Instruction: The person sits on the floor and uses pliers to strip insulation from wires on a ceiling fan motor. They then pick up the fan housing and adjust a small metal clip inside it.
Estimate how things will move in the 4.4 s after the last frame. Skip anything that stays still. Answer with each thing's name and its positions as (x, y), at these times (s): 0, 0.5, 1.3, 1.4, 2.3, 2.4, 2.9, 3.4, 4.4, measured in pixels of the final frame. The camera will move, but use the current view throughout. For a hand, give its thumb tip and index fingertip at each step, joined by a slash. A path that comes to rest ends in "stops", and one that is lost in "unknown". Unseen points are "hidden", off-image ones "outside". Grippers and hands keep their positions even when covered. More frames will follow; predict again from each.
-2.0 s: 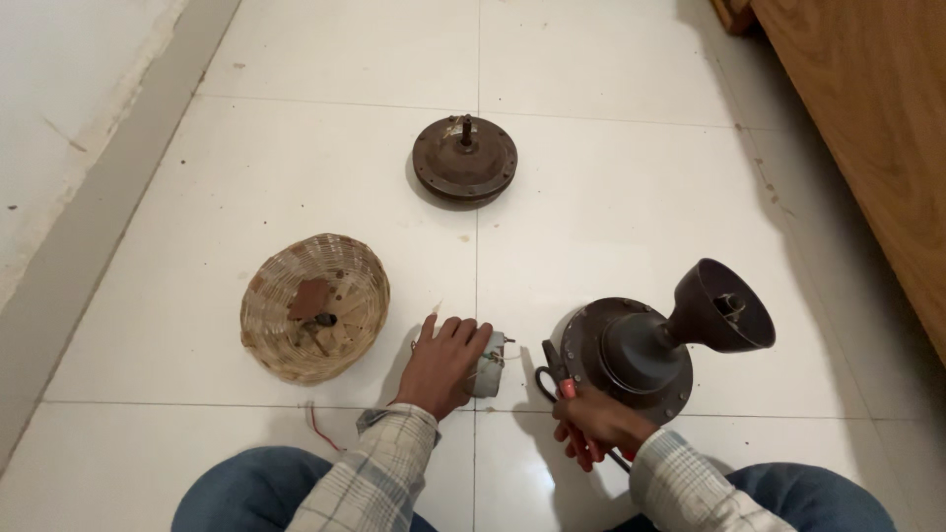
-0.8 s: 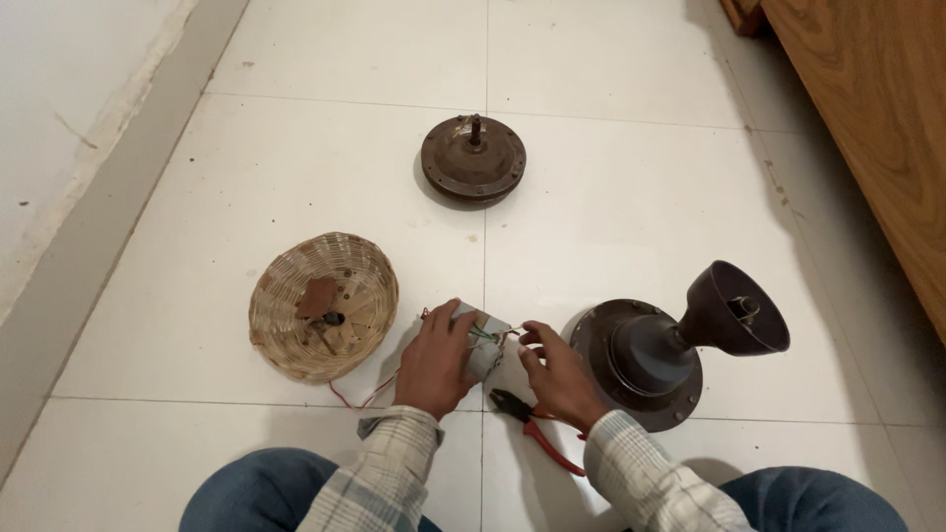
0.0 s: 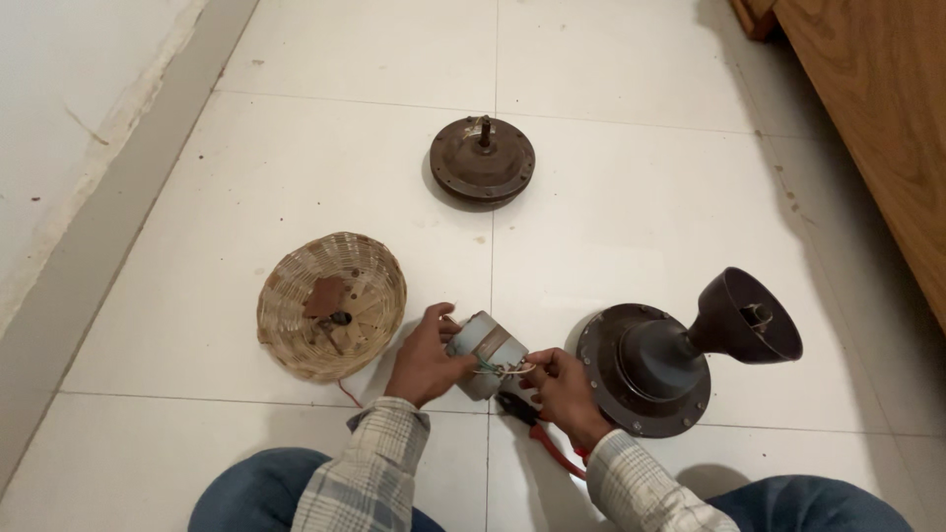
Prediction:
red-handled pliers: (538, 423) (538, 423) (538, 423) (538, 423) (538, 423) (538, 423) (538, 423) (549, 421) (546, 370)
left hand: (474, 363)/(451, 306) (465, 331)/(466, 322) (459, 340)/(460, 346) (464, 339)/(463, 345) (460, 344)/(464, 352) (467, 334)/(470, 348) (469, 335)/(464, 349) (468, 332)/(465, 345) (495, 399)/(479, 328)
right hand: (529, 367)/(526, 367) (528, 370)/(525, 367) (539, 350)/(530, 345) (541, 348)/(532, 345) (526, 361)/(530, 340) (526, 360)/(529, 340) (539, 371)/(550, 354) (544, 438)/(554, 390) (544, 396)/(546, 357)

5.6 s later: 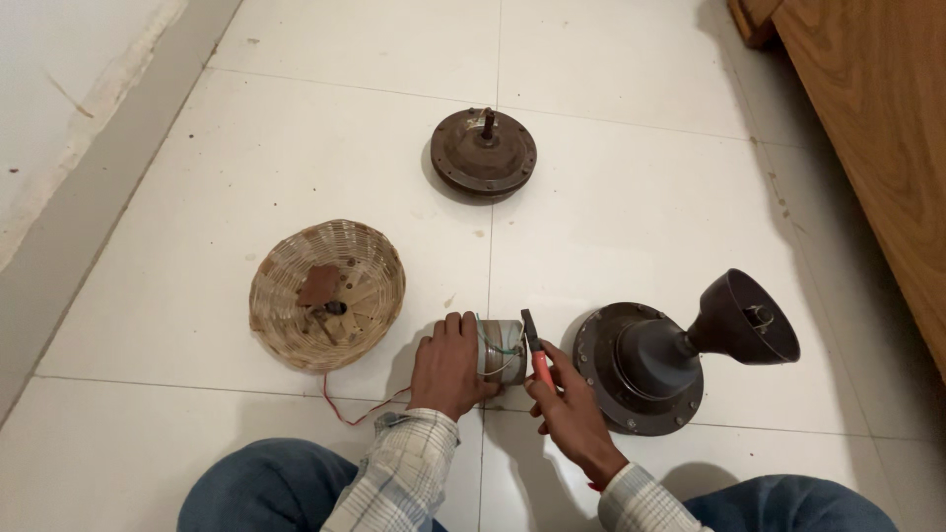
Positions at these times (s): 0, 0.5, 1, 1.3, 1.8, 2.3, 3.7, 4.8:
red-handled pliers: (540, 361) (567, 356) (544, 367) (552, 363) (558, 362) (559, 362) (570, 347) (547, 350)
right hand: (531, 383)/(539, 343) (551, 373)/(569, 341) (533, 386)/(545, 353) (536, 380)/(552, 347) (545, 375)/(563, 346) (547, 374)/(557, 348) (555, 355)/(566, 333) (538, 365)/(544, 340)

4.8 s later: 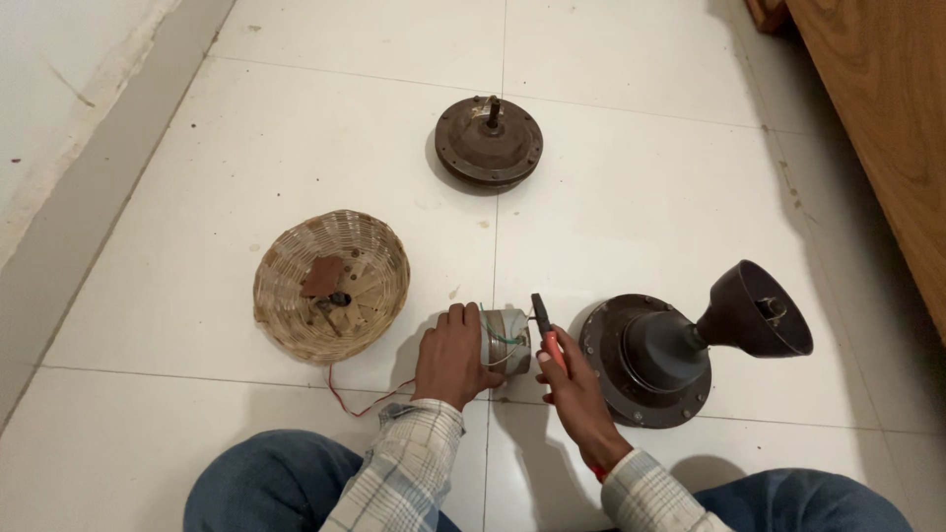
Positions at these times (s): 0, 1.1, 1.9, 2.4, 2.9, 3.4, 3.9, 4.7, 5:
red-handled pliers: (551, 341) (557, 360) (555, 361) (574, 349) (566, 365) (564, 365) (563, 339) (611, 309) (616, 306)
left hand: (498, 384)/(474, 326) (502, 371)/(465, 301) (490, 379)/(467, 308) stops
right hand: (542, 356)/(549, 331) (555, 380)/(551, 358) (552, 382)/(550, 358) (565, 390)/(571, 350) (565, 384)/(551, 378) (563, 378)/(551, 374) (533, 375)/(519, 343) (579, 340)/(563, 313) (584, 377)/(586, 282)

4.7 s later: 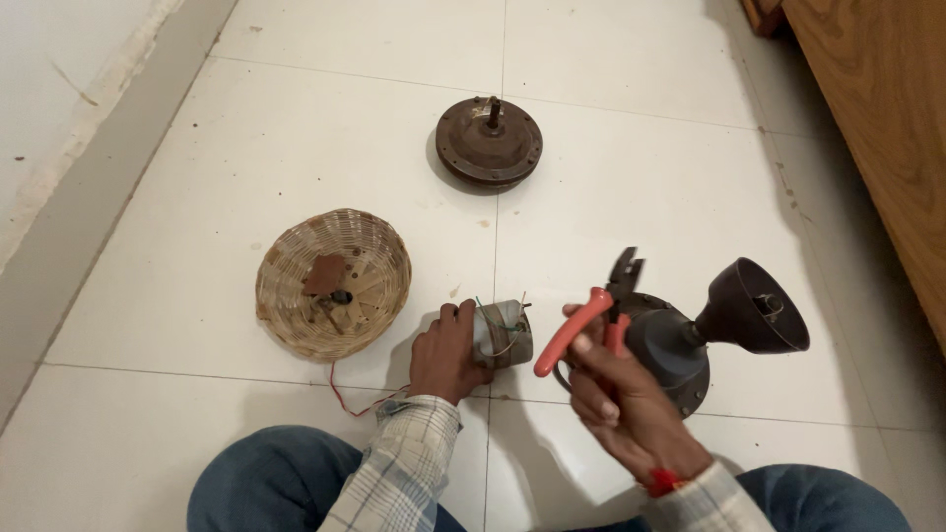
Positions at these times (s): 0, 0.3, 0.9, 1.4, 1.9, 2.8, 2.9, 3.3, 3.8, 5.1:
red-handled pliers: (610, 307) (616, 304) (579, 344) (556, 350) (572, 359) (549, 375) (549, 374) (561, 359) (578, 359) (577, 360)
small grey motor with wires: (497, 334) (496, 335) (496, 334) (500, 337) (500, 340) (481, 331) (480, 328) (482, 321) (484, 317) (484, 312)
left hand: (487, 377)/(472, 312) (486, 376)/(470, 312) (489, 381)/(469, 311) (485, 382)/(470, 321) (472, 362)/(475, 311) (450, 344)/(454, 278) (445, 352)/(447, 275) (472, 348)/(447, 300) (514, 356)/(444, 289) (508, 345)/(459, 282)
right hand: (579, 337)/(563, 312) (584, 374)/(585, 281) (581, 389)/(556, 359) (554, 378)/(550, 374) (573, 392)/(556, 381) (550, 408)/(543, 406) (553, 407)/(542, 402) (553, 398)/(541, 371) (547, 391)/(546, 365) (566, 399)/(544, 357)

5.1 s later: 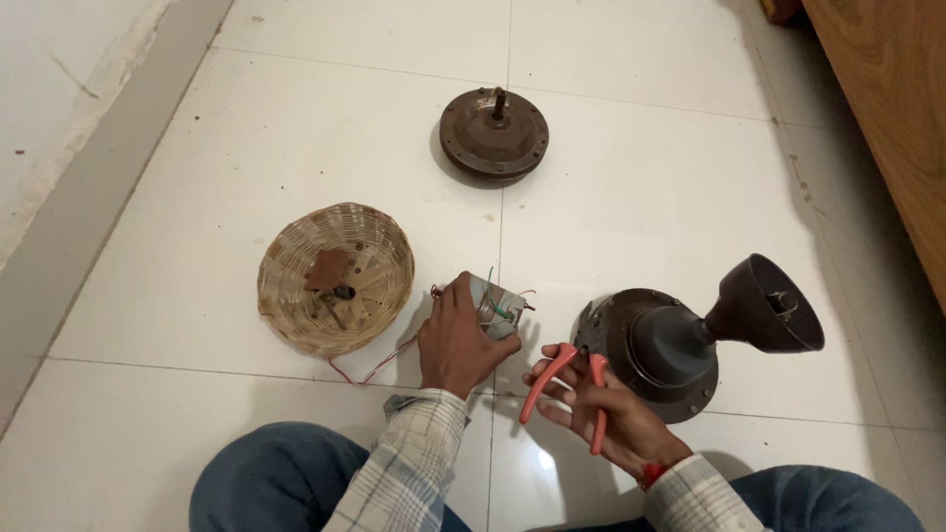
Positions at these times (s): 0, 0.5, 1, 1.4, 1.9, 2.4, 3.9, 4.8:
red-handled pliers: (582, 356) (572, 367) (547, 366) (546, 354) (544, 351) (560, 364) (560, 369) (552, 384)
left hand: (512, 340)/(463, 277) (513, 336)/(463, 278) (521, 337)/(464, 279) (524, 338)/(467, 281) (523, 338)/(469, 281) (503, 359)/(474, 276) (491, 364)/(479, 273) (488, 367)/(484, 280)
right hand: (571, 396)/(549, 353) (573, 409)/(538, 367) (547, 403)/(520, 378) (536, 376)/(524, 367) (532, 376)/(525, 368) (565, 400)/(547, 385) (554, 401)/(554, 395) (536, 396)/(553, 413)

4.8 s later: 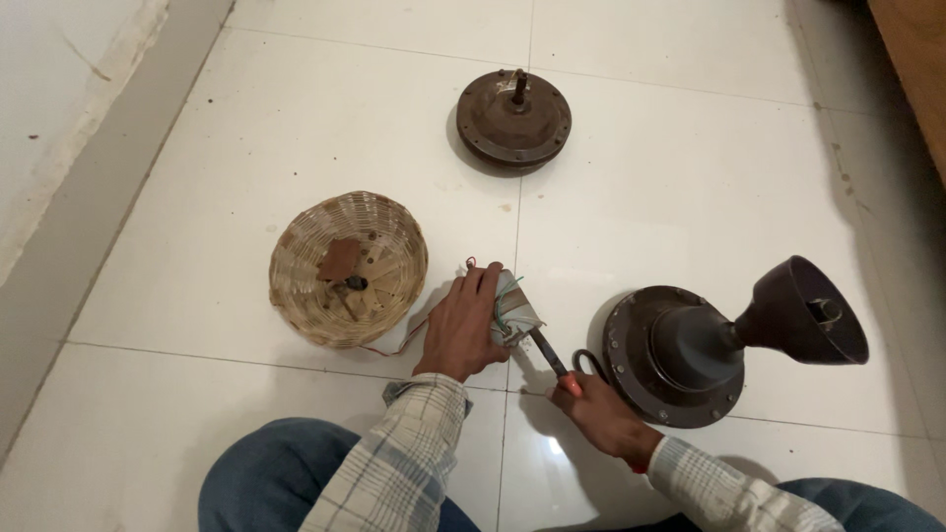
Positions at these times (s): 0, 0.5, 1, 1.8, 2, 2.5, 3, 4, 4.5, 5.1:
red-handled pliers: (566, 378) (571, 375) (573, 369) (573, 369) (571, 371) (575, 371) (572, 370) (560, 394) stops
dark brown fan housing with cone canopy: (693, 347) (693, 347) (693, 347) (693, 347) (693, 347) (693, 347) (693, 347) (693, 347) (693, 347) (674, 327)
left hand: (501, 360)/(499, 271) (508, 357)/(497, 267) (511, 353)/(496, 265) (512, 354)/(501, 266) (510, 353)/(499, 264) (505, 357)/(499, 268) (523, 349)/(493, 268) (508, 330)/(463, 281) (507, 323)/(462, 288) (496, 343)/(455, 266)
right hand: (549, 390)/(566, 407) (564, 379)/(575, 376) (564, 370)/(578, 361) (567, 393)/(571, 391) (561, 390)/(572, 394) (566, 374)/(576, 376) (575, 386)/(580, 388) (551, 402)/(569, 386) (657, 372)/(674, 369) (663, 309)/(686, 303)

